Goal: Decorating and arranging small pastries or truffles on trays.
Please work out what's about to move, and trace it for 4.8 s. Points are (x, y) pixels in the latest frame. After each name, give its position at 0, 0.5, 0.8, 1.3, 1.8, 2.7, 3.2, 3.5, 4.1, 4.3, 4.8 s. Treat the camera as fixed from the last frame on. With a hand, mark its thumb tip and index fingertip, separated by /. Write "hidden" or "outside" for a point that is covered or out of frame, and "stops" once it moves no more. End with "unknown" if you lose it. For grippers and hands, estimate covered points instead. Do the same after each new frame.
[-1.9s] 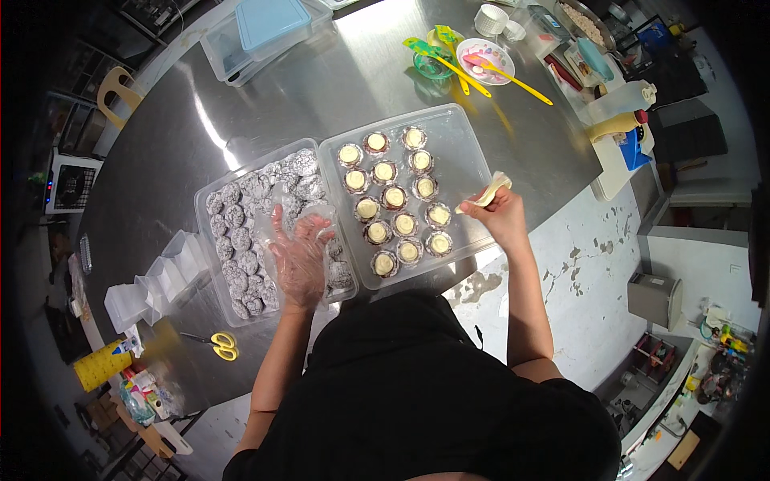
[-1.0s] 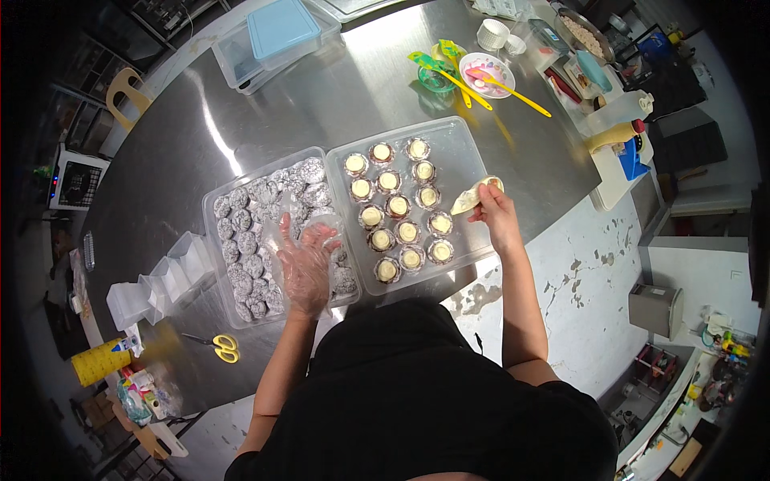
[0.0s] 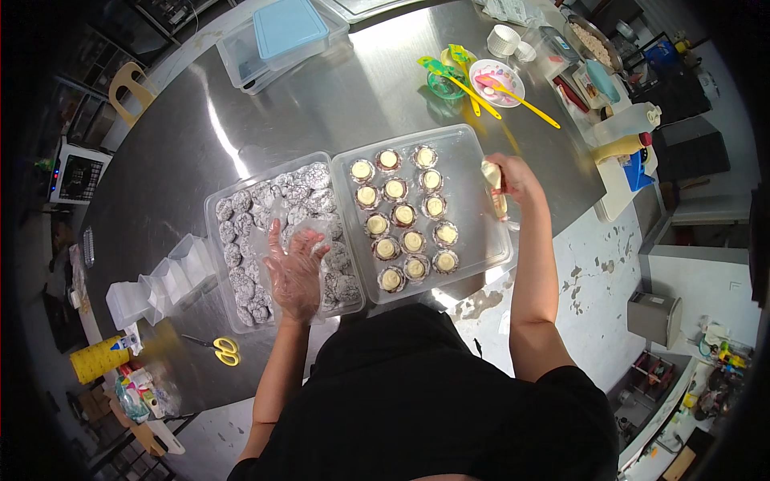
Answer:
piping bag of cream: (493, 180) (520, 189) (522, 191) (502, 175) (504, 174) (520, 184) stops
left hand: (261, 259)/(280, 218) (266, 256)/(286, 217) (265, 258)/(285, 220) (265, 257)/(285, 219) (265, 259)/(286, 220) (261, 239)/(281, 194) (258, 204)/(276, 162) (258, 215)/(271, 174) unknown
right hand: (487, 157)/(486, 169) (521, 163)/(517, 172) (515, 161)/(512, 170) (504, 166)/(503, 170) (495, 166)/(501, 168) (451, 238)/(439, 229) (331, 324)/(317, 284) (308, 299)/(307, 246) (264, 291)/(254, 231) (262, 304)/(254, 240) (260, 287)/(255, 211)

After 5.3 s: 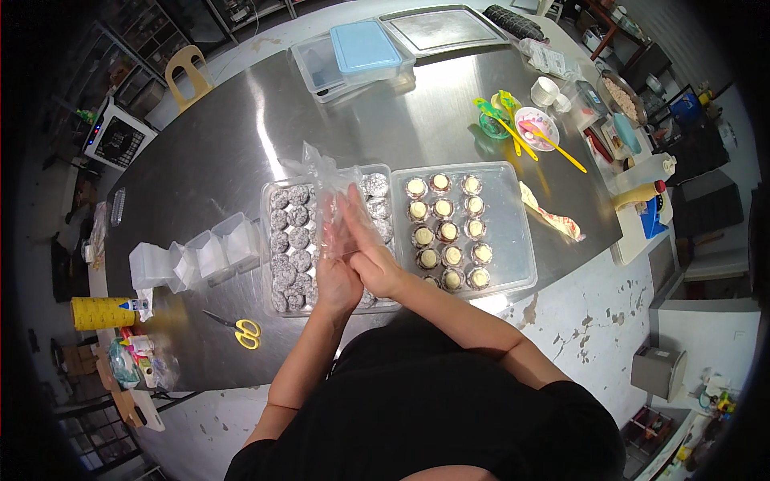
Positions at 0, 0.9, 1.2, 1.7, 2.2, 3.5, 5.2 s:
powdered crinkle cookie: hidden hidden hidden (333, 192) (343, 188) (418, 183) (422, 186)
left hand: (323, 226)/(336, 199) (366, 258)/(373, 240) (378, 275)/(392, 250) (392, 289)/(406, 257) (344, 299)/(351, 283) (320, 287)/(317, 267) (329, 297)/(325, 278)
right hand: (335, 261)/(338, 198) (408, 177)/(364, 173) (412, 174)/(366, 165) (376, 175)/(366, 154) (349, 202)/(354, 193) (422, 192)/(422, 171) (428, 185)/(424, 178)

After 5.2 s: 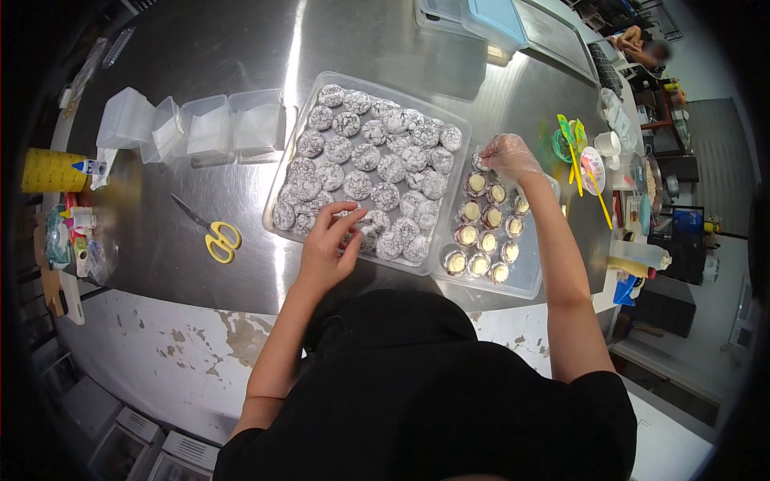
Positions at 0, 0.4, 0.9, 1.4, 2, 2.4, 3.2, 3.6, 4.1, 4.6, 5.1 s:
powdered crinkle cookie: (411, 119) (411, 119) (398, 109) (504, 140) (505, 164) stops
powdered crinkle cookie: hidden hidden hidden hidden hidden hidden (418, 158) (422, 156) (427, 153) (532, 180) (529, 181)
right hand: (487, 164)/(486, 155) (479, 154)/(479, 146) (398, 133)/(395, 116) (498, 151)/(504, 135) (507, 173)/(510, 162) (508, 168)/(508, 161) (507, 167)/(509, 162) (424, 159)/(412, 143) (430, 164)/(426, 146) (526, 191)/(532, 176) (528, 187)/(530, 178)

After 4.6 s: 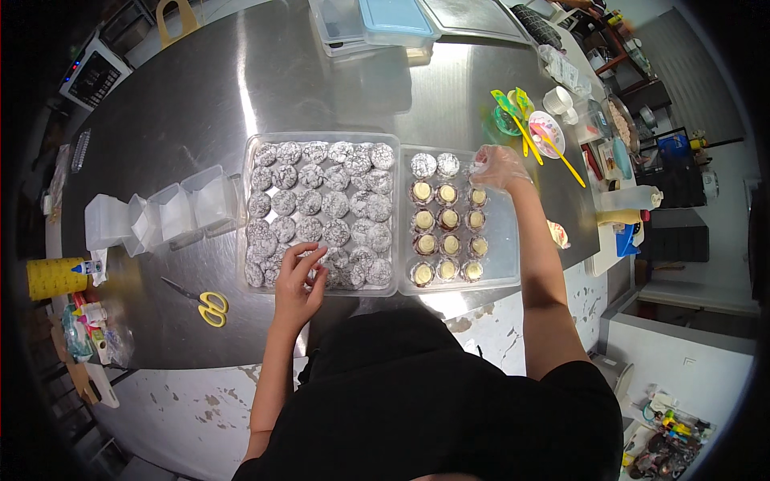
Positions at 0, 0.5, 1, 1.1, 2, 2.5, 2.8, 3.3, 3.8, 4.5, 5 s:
powdered crinkle cookie: hidden hidden hidden hidden hidden (356, 158) (445, 163) (421, 190) stops
right hand: (479, 179)/(482, 162) (482, 174)/(482, 164) (486, 174)/(483, 165) (486, 175)/(484, 166) (379, 190)/(369, 172) (363, 174)/(361, 153) (435, 182)/(442, 162) (423, 196)/(424, 179) (434, 189)/(430, 181) (433, 189)/(429, 181) (390, 187)/(394, 179)

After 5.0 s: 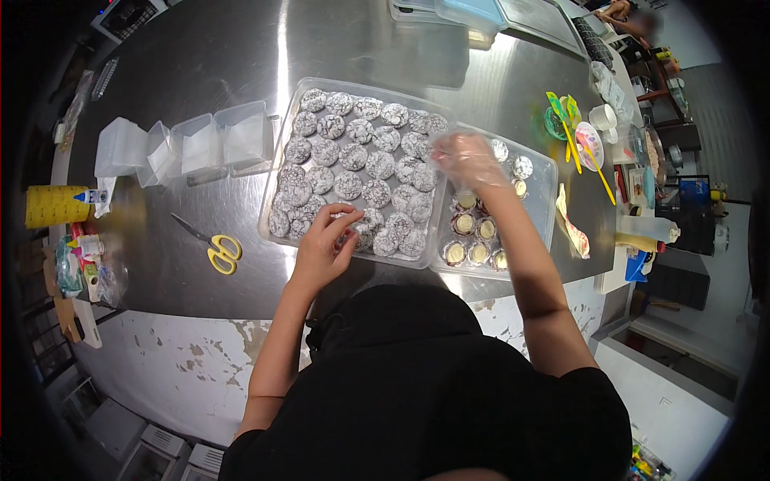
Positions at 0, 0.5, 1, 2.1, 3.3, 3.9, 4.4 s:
powdered crinkle cookie: (291, 178) (291, 178) (291, 176) (493, 175) stops
powdered crinkle cookie: hidden hidden hidden (369, 221) (369, 221) (348, 221) (403, 206)
left hand: (353, 236)/(361, 215) (337, 229)/(341, 206) (276, 225)/(256, 197) (291, 218)/(276, 191) (281, 224)/(270, 199) (261, 231)/(248, 207) (266, 226)/(254, 202)
right hand: (438, 159)/(442, 153) (400, 179)/(396, 162) (306, 199)/(295, 185) (489, 188)/(496, 171) (492, 175)/(491, 168) (361, 236)/(355, 230) (417, 215)/(413, 192)

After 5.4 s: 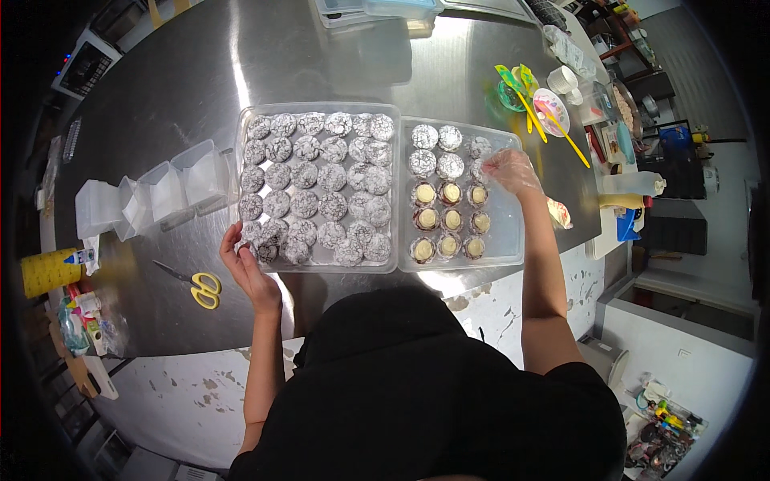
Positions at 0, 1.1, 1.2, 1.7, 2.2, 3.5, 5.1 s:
powdered crinkle cookie: (263, 248) (263, 248) (263, 248) (250, 247) (306, 207) (426, 191) (422, 190)
left hand: (242, 248)/(231, 226) (243, 255)/(233, 234) (239, 257)/(231, 233) (225, 279)/(217, 247) (260, 264)/(251, 223) (312, 265)/(310, 226) (234, 282)/(236, 248)
right hand: (486, 171)/(489, 165) (469, 156)/(470, 151) (419, 156)/(416, 149) (260, 253)/(253, 242) (317, 219)/(316, 195) (436, 189)/(432, 178) (301, 242)/(293, 240)

